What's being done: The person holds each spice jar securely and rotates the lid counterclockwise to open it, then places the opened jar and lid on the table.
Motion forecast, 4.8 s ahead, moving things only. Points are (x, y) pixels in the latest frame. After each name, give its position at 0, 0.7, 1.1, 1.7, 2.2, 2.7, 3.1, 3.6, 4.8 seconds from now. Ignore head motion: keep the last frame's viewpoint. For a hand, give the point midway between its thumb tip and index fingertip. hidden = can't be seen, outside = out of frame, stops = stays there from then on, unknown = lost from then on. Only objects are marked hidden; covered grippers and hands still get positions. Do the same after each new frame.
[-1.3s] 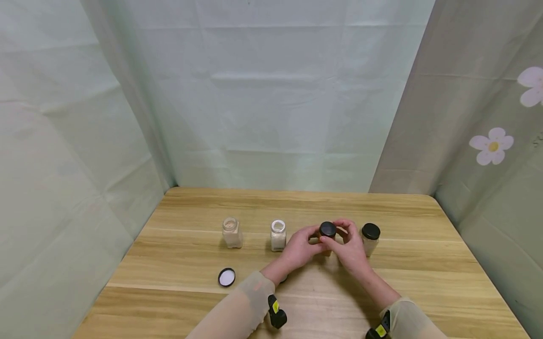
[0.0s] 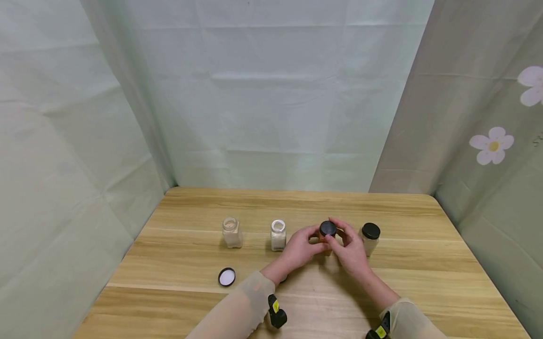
black jar lid with white liner: (327, 228) (327, 228) (327, 228) (328, 228) (330, 225) (338, 221) (341, 224) (354, 237) (332, 276)
right hand: (320, 228) (320, 231) (320, 230) (319, 228) (321, 225) (329, 220) (334, 225) (347, 235) (319, 277)

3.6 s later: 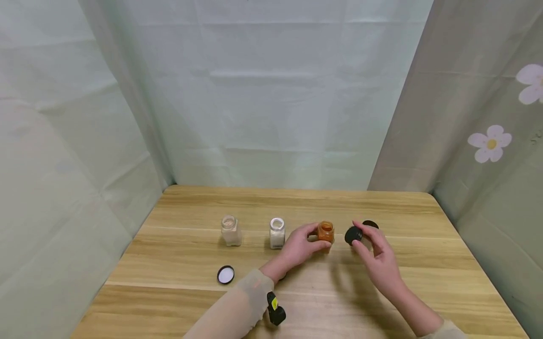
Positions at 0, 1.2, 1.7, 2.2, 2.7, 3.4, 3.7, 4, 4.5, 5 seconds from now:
black jar lid with white liner: (353, 235) (330, 274) (327, 274) stops
left hand: (320, 235) (320, 235) (319, 235) (318, 232) (315, 225) (342, 228) (358, 237) (358, 236) stops
right hand: (345, 233) (318, 274) (312, 275) (314, 272) (337, 260) (374, 235) (378, 227) (377, 226) (364, 226) (359, 227)

